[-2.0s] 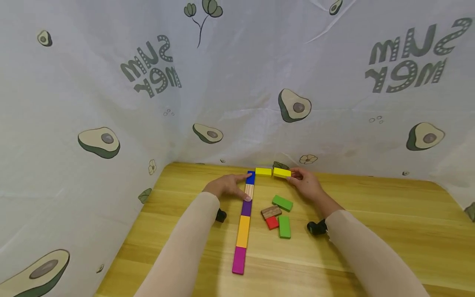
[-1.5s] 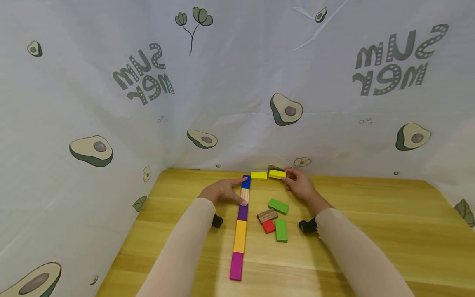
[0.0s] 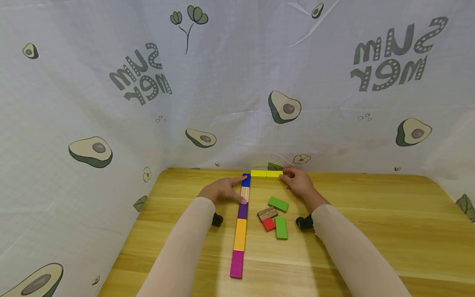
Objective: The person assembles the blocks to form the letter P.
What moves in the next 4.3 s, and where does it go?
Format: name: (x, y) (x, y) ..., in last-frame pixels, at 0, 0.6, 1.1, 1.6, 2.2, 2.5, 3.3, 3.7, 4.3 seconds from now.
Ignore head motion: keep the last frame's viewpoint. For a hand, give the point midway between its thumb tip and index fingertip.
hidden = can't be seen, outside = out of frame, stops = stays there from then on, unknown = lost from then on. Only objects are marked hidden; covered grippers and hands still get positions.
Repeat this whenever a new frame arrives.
green rectangular block: (278, 204) (278, 204) (278, 204) (278, 204) (277, 208) (276, 207) (276, 208) (279, 203) (284, 196)
right hand: (292, 174) (291, 175) (292, 174) (290, 186) (289, 207) (285, 210) (286, 211) (289, 206) (294, 198)

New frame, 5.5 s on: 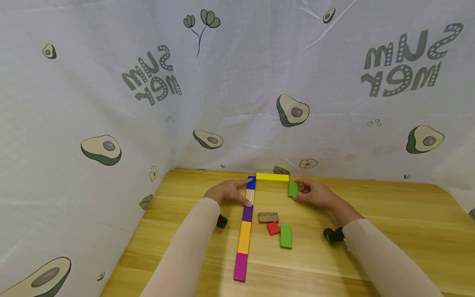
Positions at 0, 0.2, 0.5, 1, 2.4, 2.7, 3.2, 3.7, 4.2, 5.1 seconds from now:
right hand: (304, 191) (303, 191) (303, 190) (304, 190) (305, 192) (298, 200) (288, 216) (281, 230) stops

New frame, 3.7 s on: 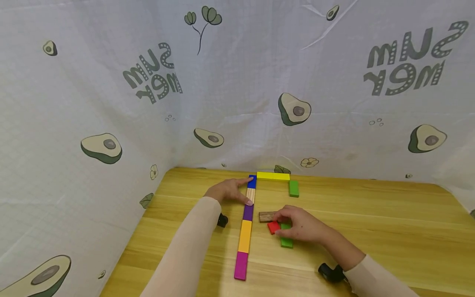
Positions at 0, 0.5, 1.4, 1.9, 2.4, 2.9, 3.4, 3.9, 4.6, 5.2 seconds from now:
red square block: (274, 228) (273, 229) (271, 229) (267, 214) (265, 206) (262, 203) (260, 203) stops
right hand: (282, 230) (281, 232) (280, 232) (278, 217) (275, 209) (272, 207) (270, 206) stops

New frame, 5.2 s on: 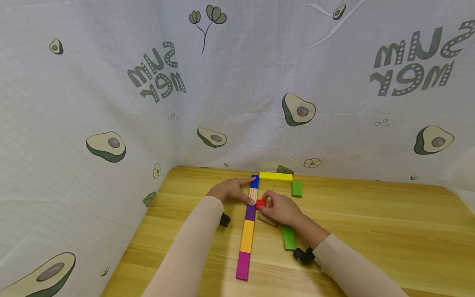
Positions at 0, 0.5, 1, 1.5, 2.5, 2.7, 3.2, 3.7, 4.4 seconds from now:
brown wood-grain block: (268, 219) (268, 219) (268, 218) (269, 218) (271, 212) (274, 208) stops
right hand: (271, 207) (272, 208) (281, 225) (284, 227) (287, 217) (289, 213) stops

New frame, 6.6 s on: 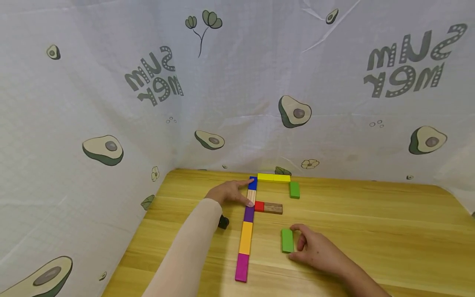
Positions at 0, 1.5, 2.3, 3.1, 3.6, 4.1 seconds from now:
green rectangular block: (287, 241) (291, 229) (289, 211) (292, 205) stops
right hand: (298, 245) (302, 234) (300, 214) (304, 208) stops

